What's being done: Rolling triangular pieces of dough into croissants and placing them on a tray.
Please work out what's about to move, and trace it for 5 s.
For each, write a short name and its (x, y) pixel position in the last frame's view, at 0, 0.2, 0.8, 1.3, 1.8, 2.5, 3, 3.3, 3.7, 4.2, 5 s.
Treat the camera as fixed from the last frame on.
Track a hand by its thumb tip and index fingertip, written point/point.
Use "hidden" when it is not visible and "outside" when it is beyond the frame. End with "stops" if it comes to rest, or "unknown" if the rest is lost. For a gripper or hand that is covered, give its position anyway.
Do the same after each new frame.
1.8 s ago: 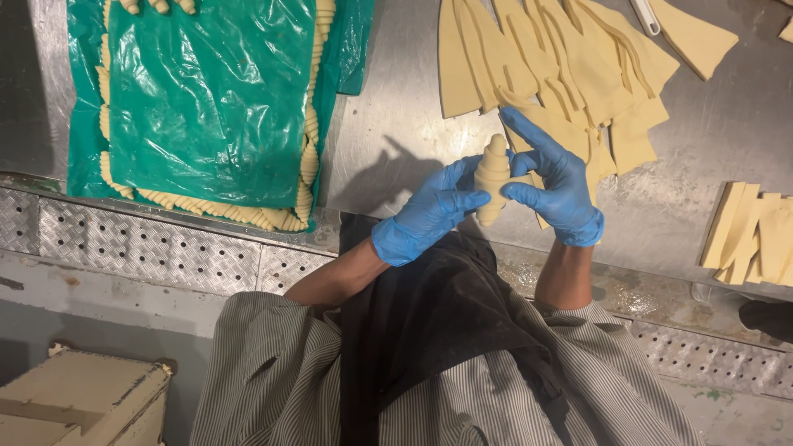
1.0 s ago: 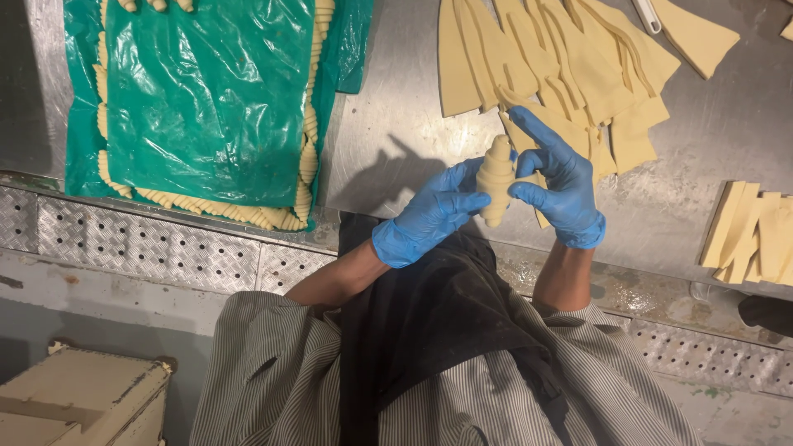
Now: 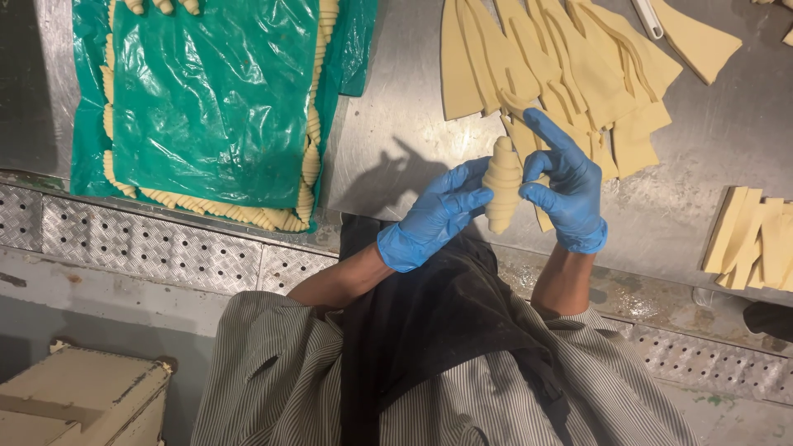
rolled dough croissant: (502, 185) (498, 183) (496, 178) (496, 171) (473, 148) outside outside outside outside stops
pale dough triangle: hidden hidden hidden hidden (599, 178) (599, 178) (599, 178) (599, 178) (599, 178) (600, 232) (657, 206)
pale dough triangle: hidden hidden hidden hidden (599, 178) (599, 178) (599, 178) (599, 178) (599, 178) (601, 233) (653, 207)
left hand: (485, 195)/(498, 162) (488, 196)/(497, 162) (487, 196)/(494, 159) (488, 195)/(496, 155) (460, 160)/(462, 115) outside outside outside (382, 102)/(381, 76) (469, 212)/(491, 173) (626, 225)/(622, 210)
right hand: (516, 192)/(533, 120) (513, 193)/(531, 120) (509, 185)/(529, 120) (513, 171)/(536, 109) (490, 145)/(493, 85) outside outside outside (499, 130)/(498, 129) (596, 257)/(590, 266) (637, 214)/(652, 205)

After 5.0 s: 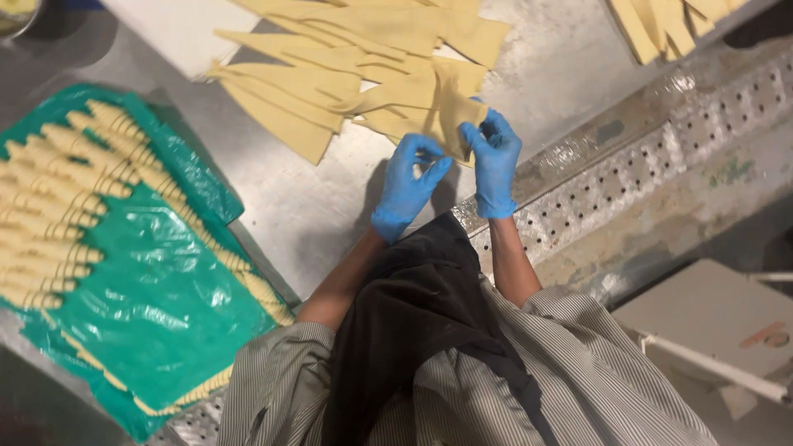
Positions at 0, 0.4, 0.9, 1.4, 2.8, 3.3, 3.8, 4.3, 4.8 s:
pale dough triangle: (456, 120) (374, 180) (358, 195) (364, 201) (295, 214) (277, 230) (248, 208) (250, 213) (249, 197)
pale dough triangle: (461, 118) (382, 177) (369, 190) (377, 195) outside (440, 30) stops
left hand: (448, 158)/(437, 147) (397, 172)/(379, 178) (371, 186)/(372, 177) (373, 199)/(369, 182) (299, 222)/(297, 212) (278, 234)/(279, 227) (279, 238)/(277, 229) (341, 241)/(306, 220) (334, 226)/(294, 208)
right hand: (465, 126)/(472, 105) (394, 169)/(390, 160) (377, 170)/(373, 169) (375, 183)/(377, 179) outside (307, 198)/(296, 238) (226, 169)/(224, 175) (233, 188)/(235, 193) (211, 143)/(214, 150)

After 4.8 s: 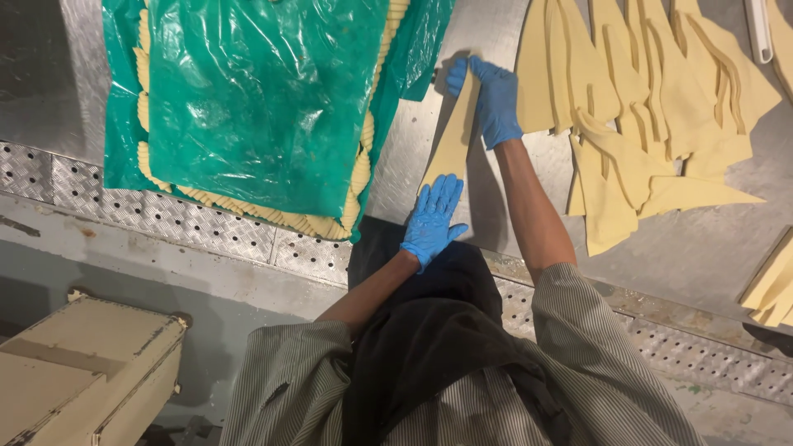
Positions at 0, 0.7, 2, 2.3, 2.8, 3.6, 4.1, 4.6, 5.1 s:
pale dough triangle: (454, 142) (456, 102) (483, 142) (483, 142) (474, 152) (468, 151) (471, 144) (470, 142) (470, 135)
left hand: (467, 227)/(458, 181) (466, 214)/(460, 170) (466, 241)/(446, 181) (461, 257)/(452, 197) (466, 248)/(456, 191) (465, 244)/(458, 183) (466, 238)/(460, 177) (469, 229)/(463, 168) (472, 216)/(465, 152)
right hand: (475, 59)/(462, 63) outside (466, 224)/(497, 196) (462, 236)/(476, 202) (455, 223)/(466, 191) (451, 212)/(466, 180) (452, 208)/(466, 175) (453, 202)/(467, 168) (455, 192)/(470, 157)

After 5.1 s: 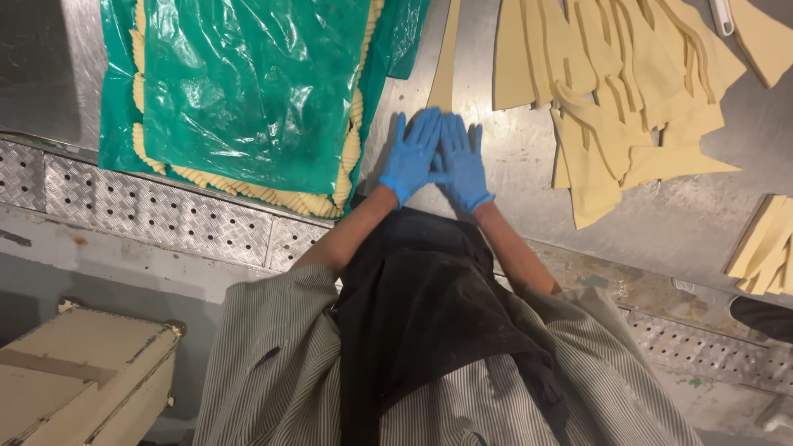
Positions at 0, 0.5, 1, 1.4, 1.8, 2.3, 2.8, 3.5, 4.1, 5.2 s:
pale dough triangle: (441, 94) (445, 122) (441, 126) (442, 125) (447, 123) (454, 111) (484, 159) (521, 212) (525, 226) (531, 229)
left hand: (450, 181)/(439, 117) (433, 144)/(442, 120) (433, 141)/(439, 124) (433, 140)/(441, 121) (436, 135)/(443, 117) (451, 123)/(454, 93) (476, 163)/(489, 143) (507, 218)/(521, 183) (511, 232)/(525, 197) (514, 232)/(526, 197)
right hand: (433, 158)/(444, 119) (447, 143)/(450, 123) (441, 145)/(446, 122) (442, 141)/(446, 119) (444, 136)/(447, 114) (447, 135)/(479, 81) (482, 179)/(483, 116) (529, 228)/(543, 163) (537, 241)/(550, 175) (538, 240)/(554, 179)

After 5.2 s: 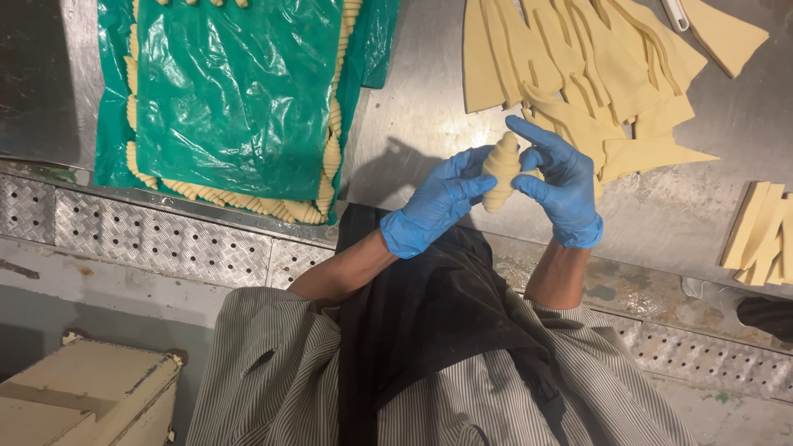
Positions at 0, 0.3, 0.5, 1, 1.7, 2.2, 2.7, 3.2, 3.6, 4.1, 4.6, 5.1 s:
pale dough triangle: (501, 172) (502, 172) (499, 171) (502, 172) (500, 171) (502, 169) (501, 169) (508, 163) (496, 135) (378, 50) outside outside
left hand: (488, 182)/(499, 152) (487, 181)/(497, 153) (491, 183)/(502, 154) (490, 184)/(499, 153) (494, 184)/(505, 149) (491, 183)/(500, 149) (493, 185)/(503, 151) (496, 180)/(502, 144) (478, 145)/(482, 107) (337, 66)/(336, 43) outside outside
right hand: (508, 182)/(519, 123) (511, 181)/(522, 123) (508, 180)/(520, 122) (515, 179)/(527, 123) (515, 177)/(526, 120) (519, 176)/(532, 121) (521, 170)/(535, 119) (532, 162)/(544, 110) (516, 133)/(503, 85) (373, 44)/(369, 46) outside outside

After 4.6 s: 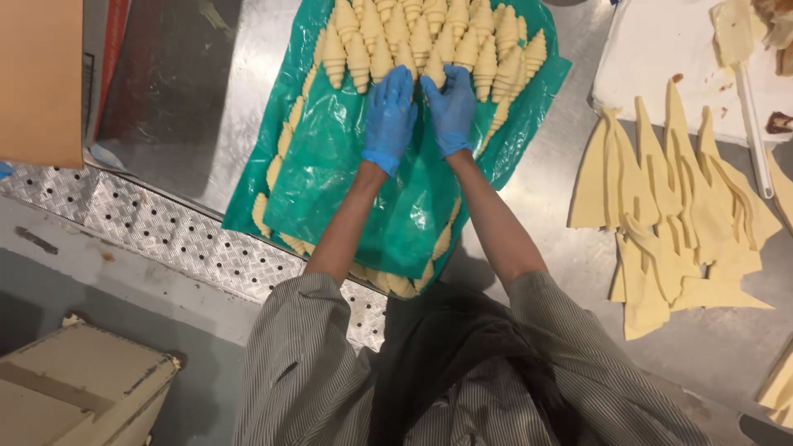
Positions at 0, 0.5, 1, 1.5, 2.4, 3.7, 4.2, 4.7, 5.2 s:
pale dough triangle: (435, 68) (437, 66) (385, 72) (385, 72) (385, 72) hidden hidden hidden hidden
pale dough triangle: (733, 398) (733, 398) (733, 398) (733, 398) outside (519, 294) (534, 295) (538, 281) (555, 237)
left hand: (412, 104)/(407, 71) (423, 107)/(422, 74) (462, 207)/(472, 181) (513, 332)/(537, 310) (506, 303)/(507, 299) (465, 276)/(474, 268) (486, 332)/(481, 308) (492, 324)/(491, 285) (495, 317)/(494, 278)
right hand: (422, 76)/(442, 68) (430, 74)/(455, 67) (577, 276)/(576, 273) (630, 325)/(677, 328) (756, 350)/(734, 355) (502, 235)/(481, 236) (505, 228)/(490, 222) (512, 209)/(497, 206) (549, 126)/(535, 132)

